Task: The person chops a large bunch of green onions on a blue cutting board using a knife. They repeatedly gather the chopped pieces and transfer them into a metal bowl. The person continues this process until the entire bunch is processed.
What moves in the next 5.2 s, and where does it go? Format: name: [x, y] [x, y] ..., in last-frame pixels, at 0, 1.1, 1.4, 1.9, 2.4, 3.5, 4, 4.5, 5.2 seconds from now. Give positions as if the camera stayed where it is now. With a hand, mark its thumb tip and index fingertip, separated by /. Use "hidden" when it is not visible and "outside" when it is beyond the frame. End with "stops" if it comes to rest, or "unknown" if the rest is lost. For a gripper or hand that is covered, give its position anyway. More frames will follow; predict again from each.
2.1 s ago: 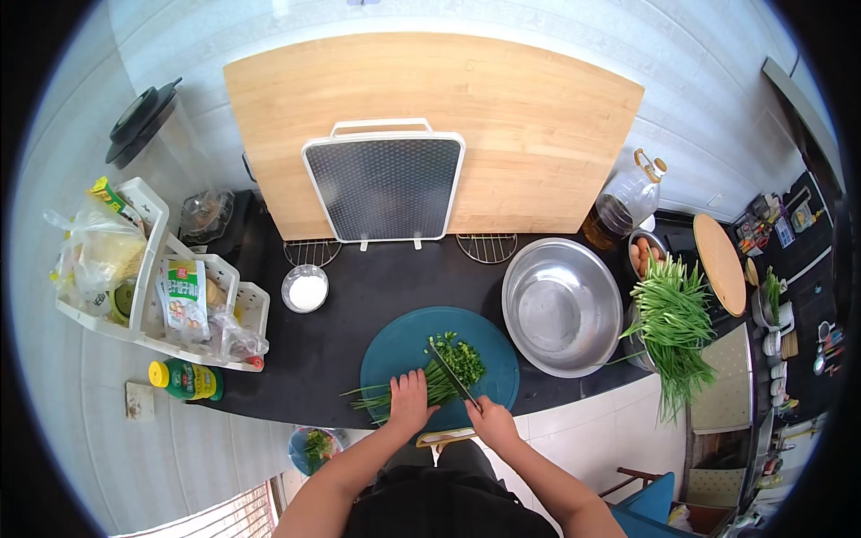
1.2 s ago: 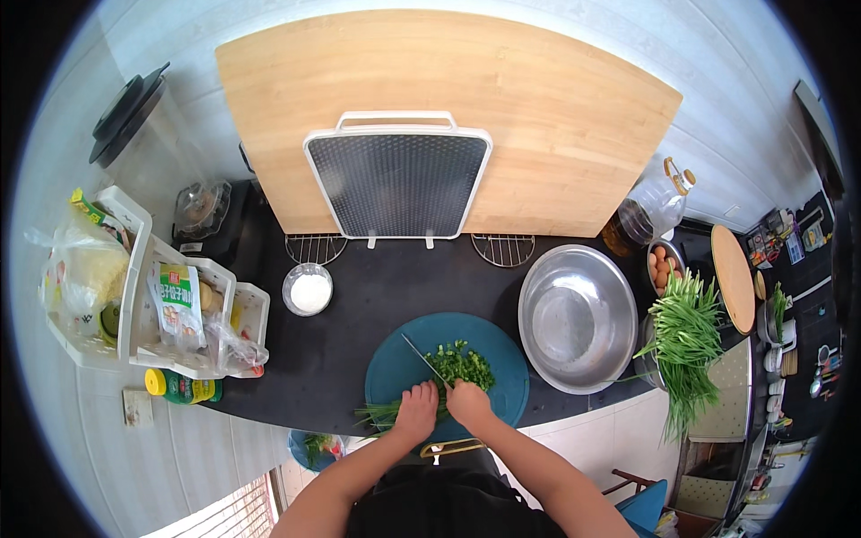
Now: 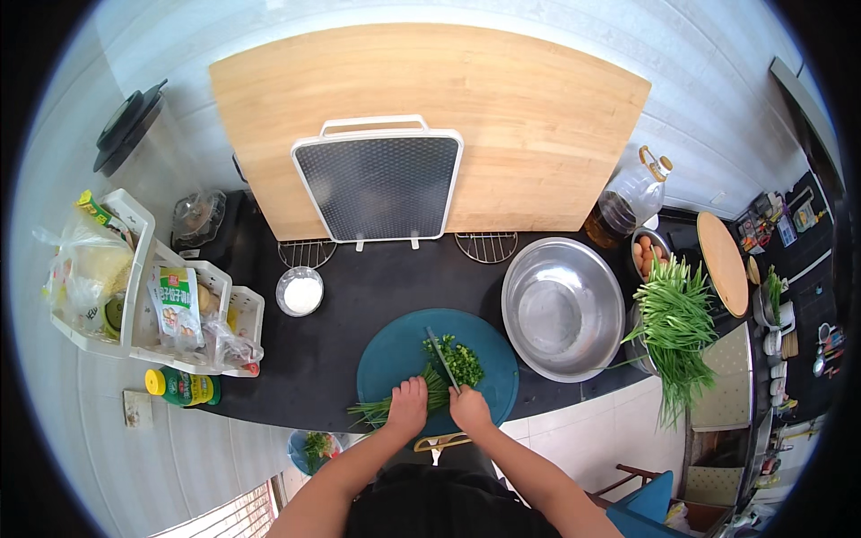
kitchen knife: [444, 362] [423, 366] [420, 360] [411, 355] [442, 351] [448, 361] [451, 371] [444, 384] [406, 362]
right hand: [451, 389]/[459, 398] [440, 389]/[450, 397] [438, 384]/[449, 392] [427, 373]/[442, 387] [460, 376]/[474, 386] [459, 389]/[467, 396] [467, 400]/[476, 404] [460, 411]/[473, 417] [423, 381]/[437, 391]

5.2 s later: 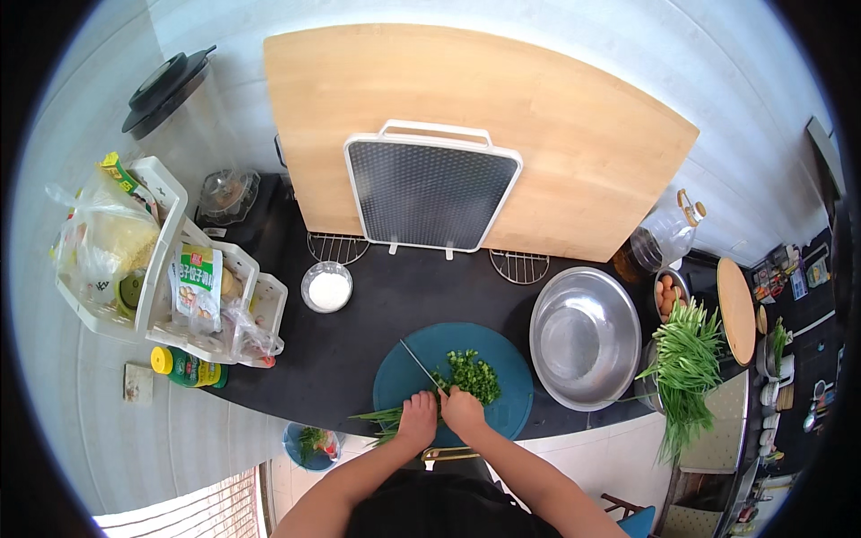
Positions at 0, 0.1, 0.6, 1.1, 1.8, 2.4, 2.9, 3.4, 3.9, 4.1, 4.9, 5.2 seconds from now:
kitchen knife: [425, 370] [432, 364] [464, 396] [449, 376] [446, 398] [424, 373] [461, 393] [437, 380] [473, 382] [472, 391] [458, 392] [439, 376]
right hand: [440, 391]/[452, 402] [442, 387]/[454, 398] [475, 423]/[486, 434] [458, 401]/[468, 411] [461, 420]/[473, 427] [443, 396]/[453, 403] [472, 419]/[483, 429] [451, 405]/[460, 413] [481, 408]/[491, 414] [482, 417]/[489, 420] [470, 418]/[481, 427] [453, 400]/[465, 411]

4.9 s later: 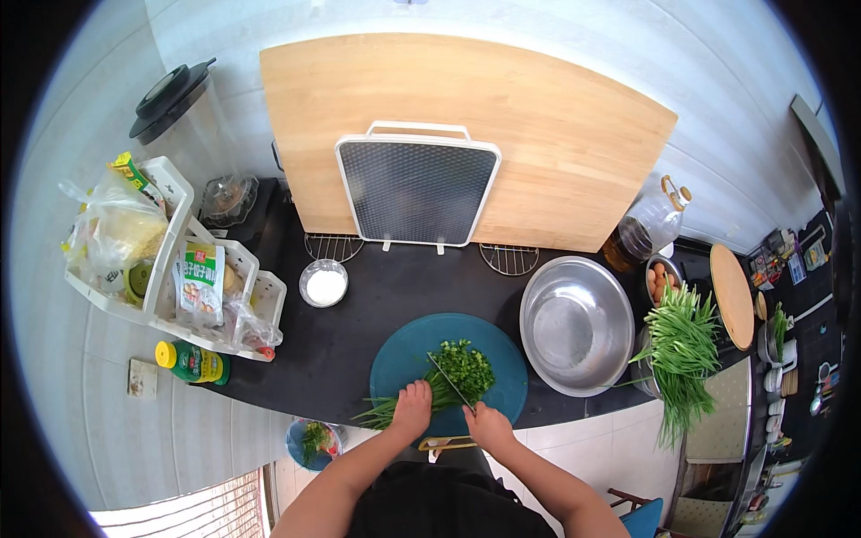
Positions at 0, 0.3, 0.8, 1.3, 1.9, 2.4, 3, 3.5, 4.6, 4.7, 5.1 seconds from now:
kitchen knife: [452, 383] [434, 368] [449, 363] [447, 382] [435, 354] [456, 389] [452, 371] [447, 386] [456, 385] [454, 389] [437, 375]
right hand: [465, 409]/[477, 417] [448, 391]/[460, 403] [461, 390]/[472, 402] [460, 405]/[472, 414] [447, 380]/[457, 389] [466, 415]/[476, 425] [463, 398]/[472, 405] [461, 411]/[473, 418] [468, 412]/[479, 420] [466, 417]/[476, 425] [450, 401]/[459, 409]

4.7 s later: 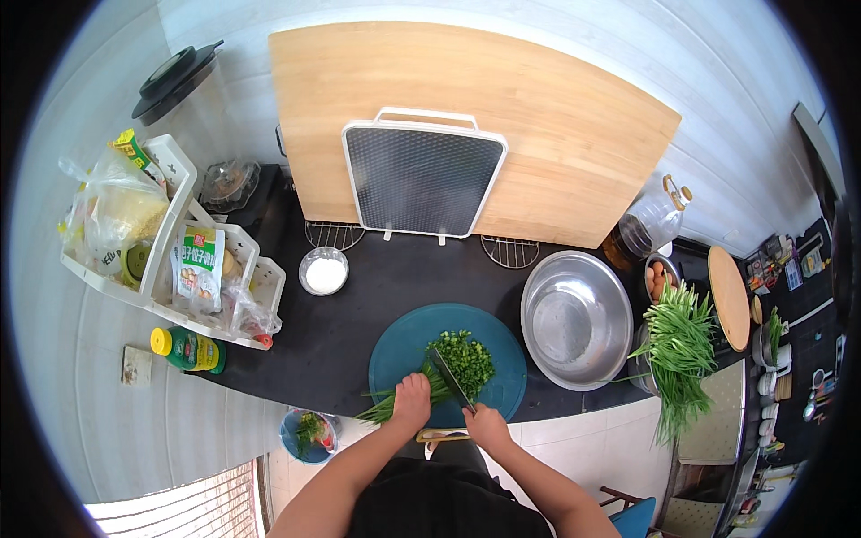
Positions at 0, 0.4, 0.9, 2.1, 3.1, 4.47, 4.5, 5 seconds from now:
kitchen knife: [453, 381] [436, 366] [459, 364] [415, 357] [433, 365] [429, 345] [431, 343] [448, 380]
right hand: [464, 409]/[475, 417] [449, 392]/[457, 401] [470, 392]/[481, 401] [433, 377]/[446, 386] [447, 390]/[457, 400] [438, 374]/[448, 384] [441, 371]/[450, 382] [461, 409]/[471, 418]

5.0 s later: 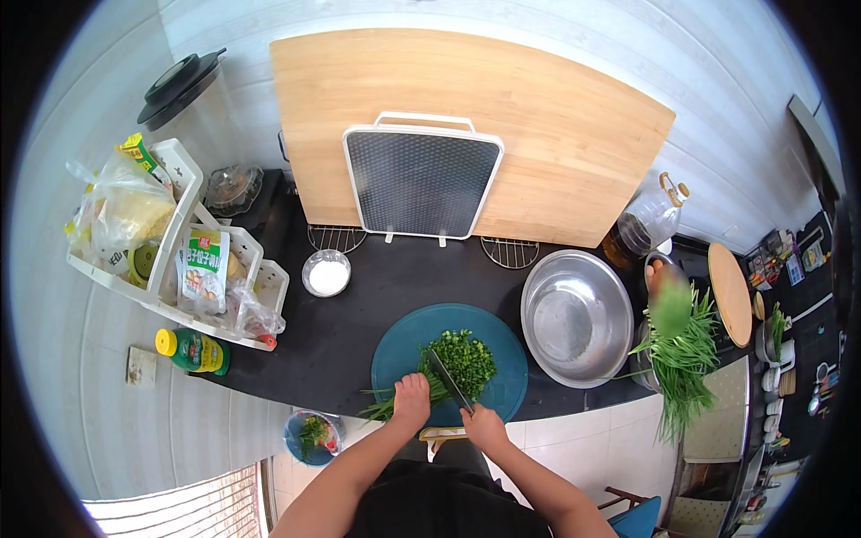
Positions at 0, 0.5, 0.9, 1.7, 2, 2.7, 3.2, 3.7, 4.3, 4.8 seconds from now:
kitchen knife: [449, 381] [442, 361] [451, 371] [454, 375] [447, 379] [426, 372] [420, 361] [413, 355] [445, 373] [442, 362]
right hand: [463, 409]/[473, 418] [449, 389]/[458, 396] [465, 399]/[475, 407] [470, 405]/[481, 412] [462, 408]/[474, 412] [450, 400]/[455, 401] [439, 385]/[448, 391] [431, 375]/[441, 382] [459, 403]/[468, 412] [457, 389]/[466, 398]

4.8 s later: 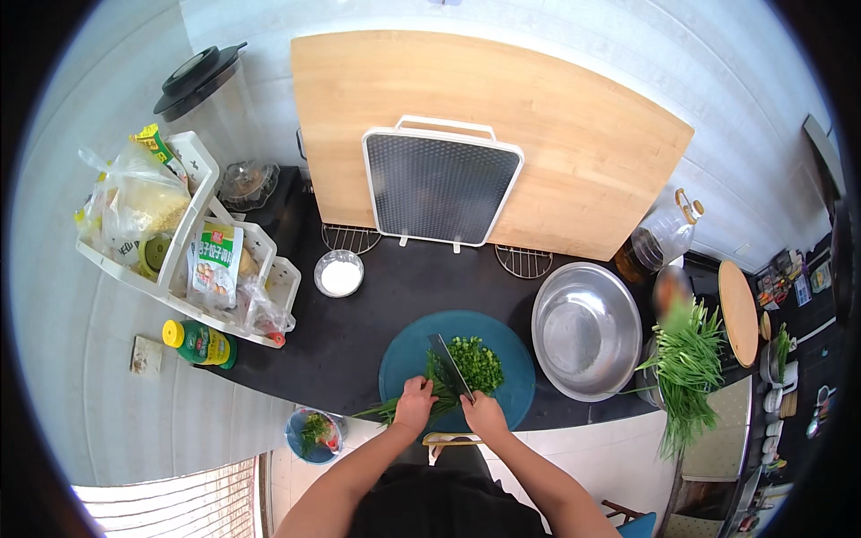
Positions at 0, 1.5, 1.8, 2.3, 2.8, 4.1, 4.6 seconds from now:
kitchen knife: [451, 369] [444, 371] [443, 370] [417, 359] [447, 368] [434, 351] [452, 388]
right hand: [463, 396]/[472, 406] [460, 396]/[472, 403] [460, 397]/[472, 403] [436, 384]/[445, 388] [462, 398]/[473, 406] [443, 381]/[451, 389] [465, 417]/[474, 424]

